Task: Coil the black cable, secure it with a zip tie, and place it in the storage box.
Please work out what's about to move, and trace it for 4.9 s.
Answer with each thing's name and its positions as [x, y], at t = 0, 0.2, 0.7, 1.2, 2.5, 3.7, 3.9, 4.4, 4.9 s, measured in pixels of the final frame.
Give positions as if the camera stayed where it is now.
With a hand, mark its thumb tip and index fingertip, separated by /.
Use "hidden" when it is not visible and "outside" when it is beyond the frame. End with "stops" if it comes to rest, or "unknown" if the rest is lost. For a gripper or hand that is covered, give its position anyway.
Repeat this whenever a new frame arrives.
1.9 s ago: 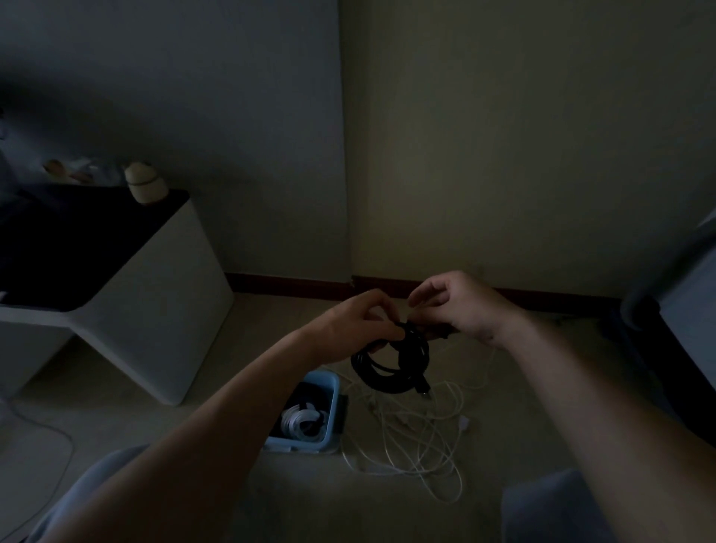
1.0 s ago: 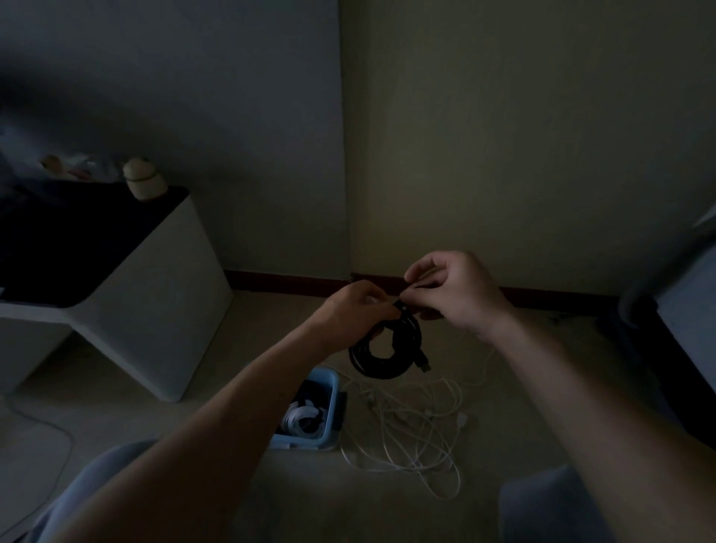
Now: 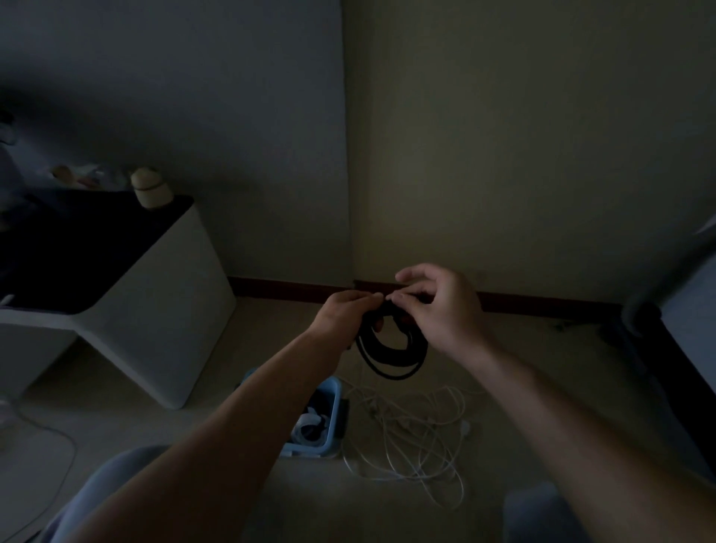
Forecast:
coiled black cable: [392, 338] [391, 340] [387, 338] [391, 337] [393, 337] [390, 330] [389, 333] [380, 347] [380, 363]
left hand: [379, 294]/[386, 307] [378, 296]/[387, 310] [381, 292]/[387, 305] [384, 292]/[391, 301] [387, 292]/[390, 309] [376, 302]/[390, 307] [373, 307]/[390, 305] [369, 323]/[383, 318] [369, 332]/[376, 327]
right hand: [391, 293]/[396, 280] [388, 299]/[391, 280] [374, 310]/[380, 258] [386, 309]/[385, 263] [386, 320]/[383, 280] [394, 312]/[389, 290] [395, 317]/[388, 295] [380, 333]/[375, 314] [379, 359]/[369, 338]

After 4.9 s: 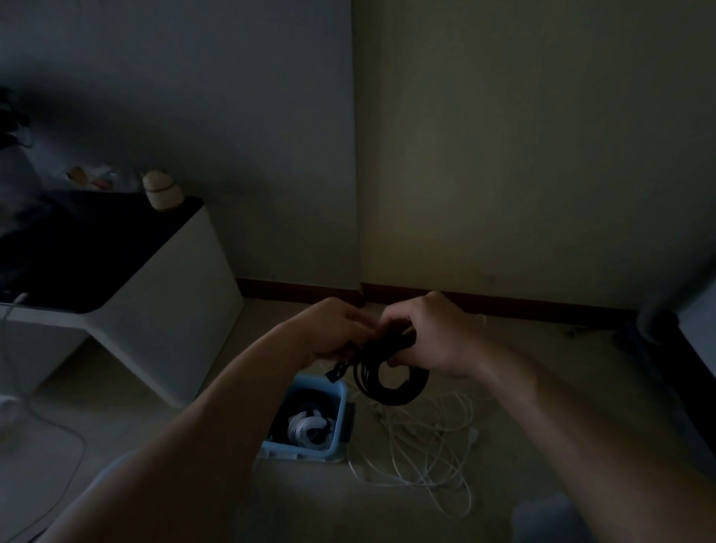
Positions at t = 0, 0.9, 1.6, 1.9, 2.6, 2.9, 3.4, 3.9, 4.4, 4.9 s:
coiled black cable: [387, 367] [387, 352] [380, 345] [356, 361] [289, 368] [289, 366] [283, 387] [275, 406] stops
left hand: [376, 335]/[383, 330] [384, 311]/[379, 312] [380, 328]/[370, 308] [355, 337]/[347, 320] [279, 326]/[289, 335] [281, 334]/[287, 346] [281, 384]/[274, 370] [267, 399]/[265, 389] [269, 412]/[263, 409] [266, 415]/[267, 408]
right hand: [386, 363]/[376, 341] [388, 348]/[380, 328] [378, 340]/[377, 315] [355, 348]/[351, 321] [296, 345]/[297, 330] [292, 342]/[301, 331] [290, 376]/[301, 372] [284, 399]/[289, 392] [291, 417]/[285, 410] [291, 408]/[289, 411]

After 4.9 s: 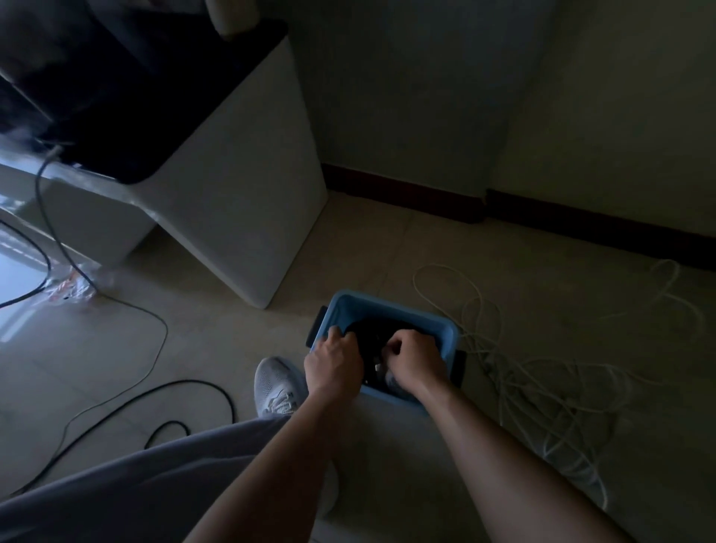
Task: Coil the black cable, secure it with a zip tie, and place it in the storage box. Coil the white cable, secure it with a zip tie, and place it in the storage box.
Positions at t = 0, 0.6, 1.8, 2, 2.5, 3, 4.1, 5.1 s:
coiled black cable: [373, 349] [427, 371] stops
white cable: [548, 409] [548, 409] [568, 441] [597, 442] outside outside outside outside
left hand: [353, 347]/[354, 338] [504, 409]/[496, 417] [570, 401]/[566, 393] [606, 405]/[626, 366] outside/[713, 288] outside outside outside
right hand: [386, 347]/[384, 351] [572, 428]/[572, 444] [604, 418]/[617, 420] [613, 405]/[620, 396] outside outside outside outside

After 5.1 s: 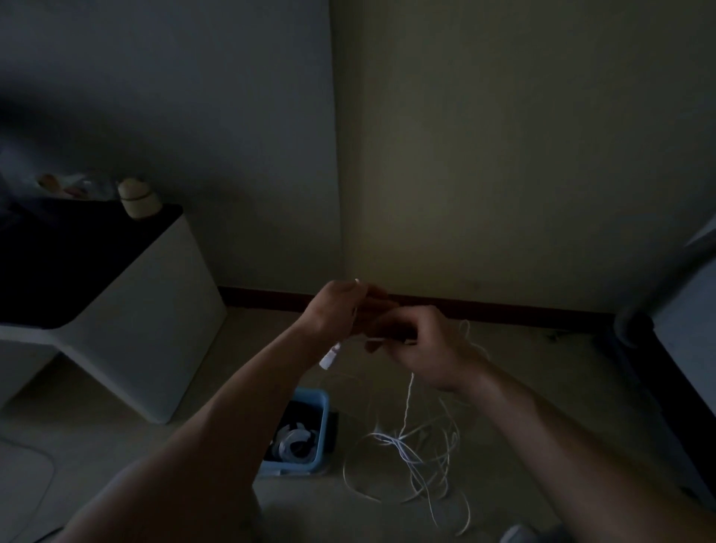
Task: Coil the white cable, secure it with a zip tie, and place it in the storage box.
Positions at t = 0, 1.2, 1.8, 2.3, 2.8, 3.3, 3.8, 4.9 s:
white cable: [405, 414] [416, 425] [415, 426] [419, 442] [416, 450] [416, 435] [416, 433] [355, 309]
left hand: [362, 284]/[386, 299] [388, 294]/[393, 317] [351, 255]/[372, 251] [364, 272]/[387, 276] [371, 279]/[384, 287] [386, 302]/[397, 339] [388, 298]/[414, 322] [339, 254]/[383, 281]
right hand: [379, 343]/[366, 336] [403, 295]/[422, 331] [405, 317]/[409, 326] [389, 340]/[373, 336] [386, 345]/[379, 356] [409, 311]/[399, 321] [414, 304]/[419, 308] [379, 351]/[374, 361]

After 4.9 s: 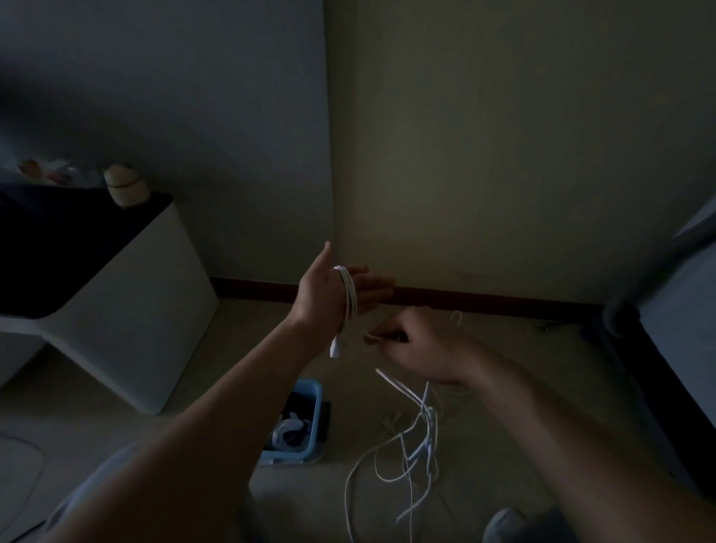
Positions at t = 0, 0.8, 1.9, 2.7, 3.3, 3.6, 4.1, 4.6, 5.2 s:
white cable: [348, 298] [388, 329] [344, 285] [400, 377] [398, 350] [402, 380] [355, 309] [381, 297] [350, 296]
left hand: [332, 242]/[376, 271] [392, 272]/[422, 345] [318, 236]/[358, 246] [421, 316]/[410, 335] [389, 304]/[375, 321] [366, 317]/[351, 334] [371, 258]/[371, 288] [388, 277]/[395, 297] [337, 245]/[369, 256]
right hand: [371, 340]/[367, 350] [404, 306]/[416, 299] [388, 351]/[376, 351] [379, 346]/[387, 337] [416, 361]/[406, 342] [478, 320]/[474, 329] [411, 293]/[405, 311] [417, 287]/[415, 310] [378, 328]/[369, 315]

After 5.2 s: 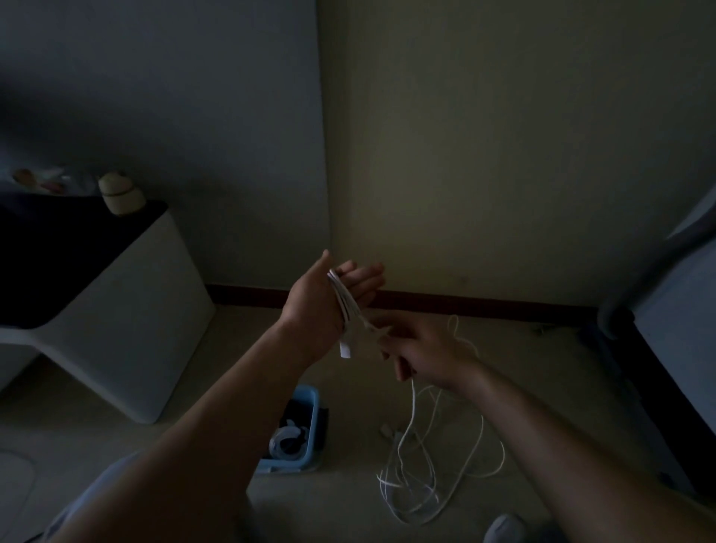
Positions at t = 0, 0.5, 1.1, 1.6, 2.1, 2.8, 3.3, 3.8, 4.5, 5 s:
white cable: [346, 302] [349, 304] [380, 328] [381, 324] [359, 313] [358, 309] [388, 320] [374, 313] [355, 306] [383, 320]
left hand: [332, 252]/[364, 263] [340, 255]/[364, 276] [379, 269]/[410, 343] [393, 296]/[402, 323] [352, 267]/[374, 281] [351, 259]/[381, 293] [388, 278]/[415, 328] [388, 279]/[397, 298] [360, 258]/[375, 284] [387, 274]/[413, 331]
right hand: [374, 335]/[364, 321] [373, 336]/[372, 351] [402, 294]/[409, 315] [407, 291]/[412, 313] [387, 324]/[365, 323] [372, 338]/[377, 362] [418, 285]/[418, 306] [410, 297]/[413, 312] [374, 333]/[368, 334] [397, 299]/[413, 294]

